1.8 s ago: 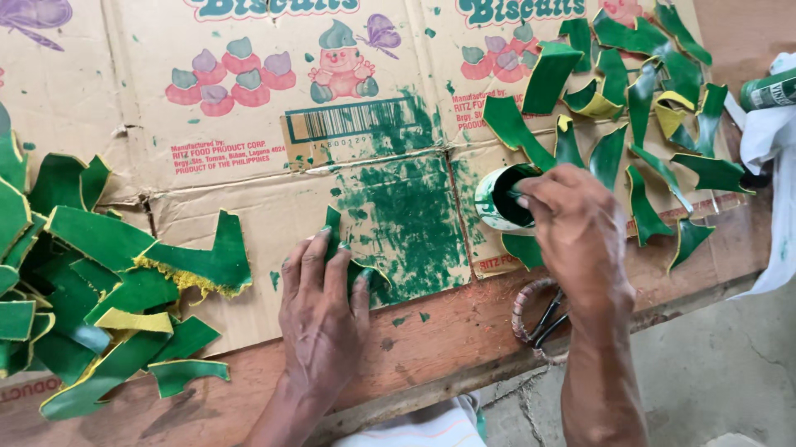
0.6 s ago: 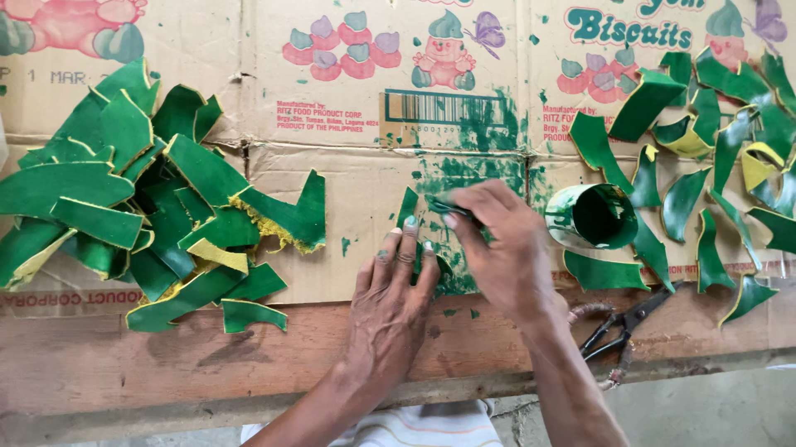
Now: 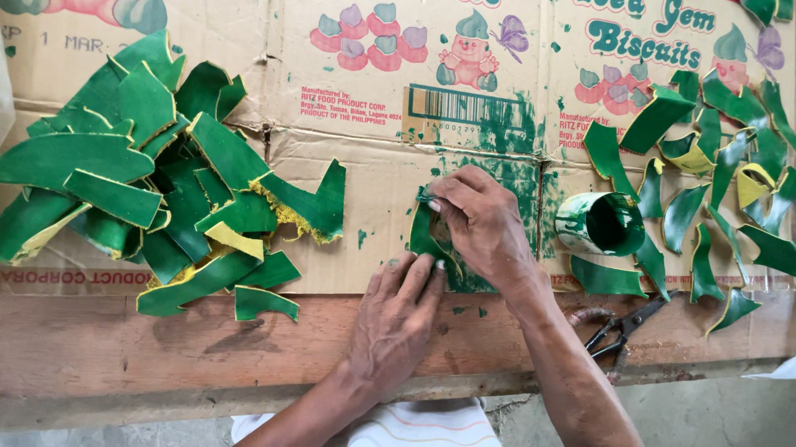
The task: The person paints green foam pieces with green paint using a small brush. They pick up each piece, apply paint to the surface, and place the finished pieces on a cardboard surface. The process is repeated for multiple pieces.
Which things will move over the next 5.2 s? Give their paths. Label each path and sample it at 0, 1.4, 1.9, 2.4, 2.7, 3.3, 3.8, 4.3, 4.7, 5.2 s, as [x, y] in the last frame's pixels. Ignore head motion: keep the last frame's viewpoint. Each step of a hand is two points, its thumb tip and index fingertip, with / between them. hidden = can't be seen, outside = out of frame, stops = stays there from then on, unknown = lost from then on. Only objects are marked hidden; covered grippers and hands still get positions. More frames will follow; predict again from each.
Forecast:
curved green foam piece: [424, 236] [431, 242] [435, 245] [440, 253] [441, 255] [438, 247] [433, 238] [445, 244] [452, 234] [457, 238]
small paint-soaked sponge brush: [427, 196] [446, 260] [450, 266] [455, 275] [463, 282] [461, 275] [424, 253] [441, 272] [449, 272] [458, 272]
left hand: [426, 309]/[436, 264] [409, 270]/[428, 207] [410, 261]/[442, 209] [409, 272]/[458, 236] [411, 268]/[451, 229] [409, 258]/[420, 201] [400, 262]/[406, 212] [431, 249]/[416, 211] [451, 234]/[424, 183] [443, 213]/[441, 181]
right hand: [437, 202]/[432, 190] [478, 278]/[448, 263] [474, 279]/[450, 267] [486, 296]/[457, 273] [492, 300]/[469, 277] [473, 277]/[464, 267] [447, 258]/[429, 249] [469, 285]/[445, 266] [478, 296]/[458, 274] [479, 276]/[462, 263]

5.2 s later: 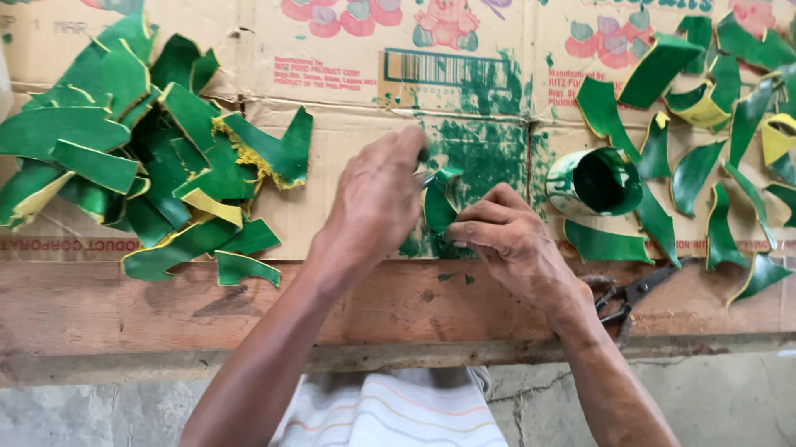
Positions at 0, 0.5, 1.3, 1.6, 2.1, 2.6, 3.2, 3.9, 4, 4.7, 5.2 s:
curved green foam piece: [438, 205] [459, 207] [481, 214] [483, 221] [463, 210] [461, 209] [437, 214] [486, 137] [514, 104] outside outside
small paint-soaked sponge brush: [445, 242] [462, 247] [527, 256] [508, 222] [490, 210] [484, 240] [473, 214] [554, 143] [590, 107] outside outside
left hand: [427, 181]/[420, 147] [456, 197]/[436, 150] [447, 229]/[466, 162] [445, 233]/[479, 160] [452, 228]/[454, 148] [446, 227]/[449, 152] [433, 240]/[423, 133] [466, 173]/[476, 72] [487, 144]/[506, 37] outside outside
right hand: [469, 246]/[447, 232] [486, 260]/[459, 241] [530, 266]/[534, 246] [524, 231]/[514, 211] [501, 221]/[497, 203] [491, 249]/[491, 231] [501, 224]/[491, 203] [564, 163]/[579, 133] [599, 126]/[619, 91] outside outside

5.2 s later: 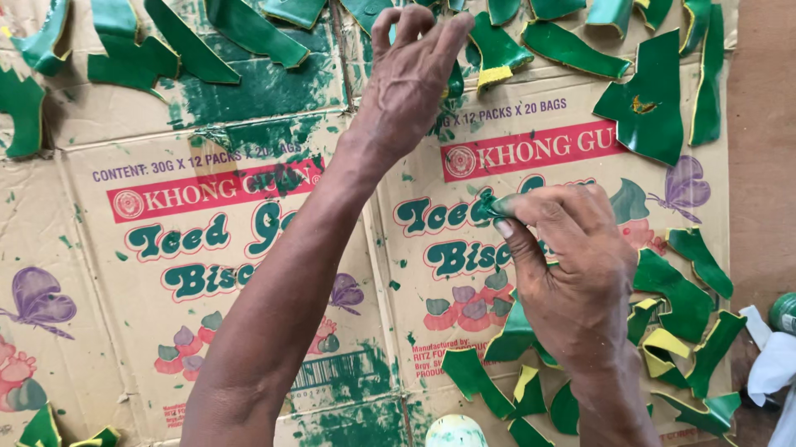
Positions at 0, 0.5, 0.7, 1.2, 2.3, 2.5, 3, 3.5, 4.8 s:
curved green foam piece: [453, 79] [430, 50] [430, 50] hidden hidden hidden hidden hidden hidden
small paint-soaked sponge brush: [490, 207] [499, 257] [462, 342] outside outside outside outside outside outside
left hand: [428, 68]/[469, 17] [377, 141]/[396, 96] [386, 285]/[392, 246] [322, 423]/[319, 392] outside outside outside outside outside
right hand: [503, 225]/[509, 206] [512, 264]/[518, 249] [472, 349]/[479, 332] outside outside outside outside outside outside

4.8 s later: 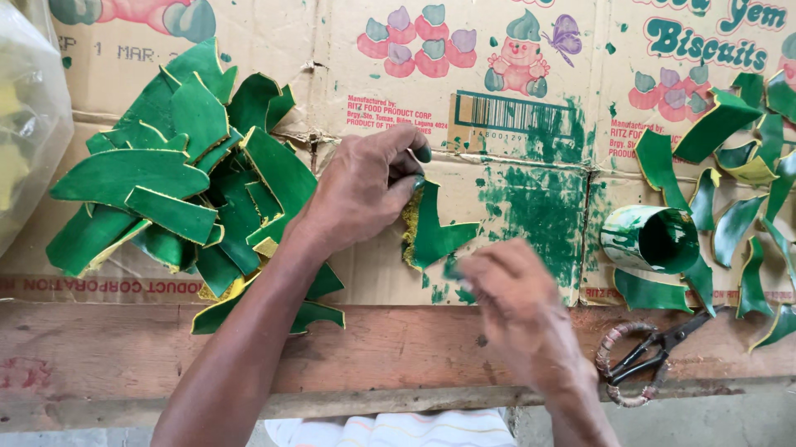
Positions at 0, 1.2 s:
L-shaped green foam piece with yellow fringe: [432, 236] [435, 215]
small paint-soaked sponge brush: [454, 269] [471, 203]
right hand: [468, 273]/[454, 261] [475, 212]/[479, 196]

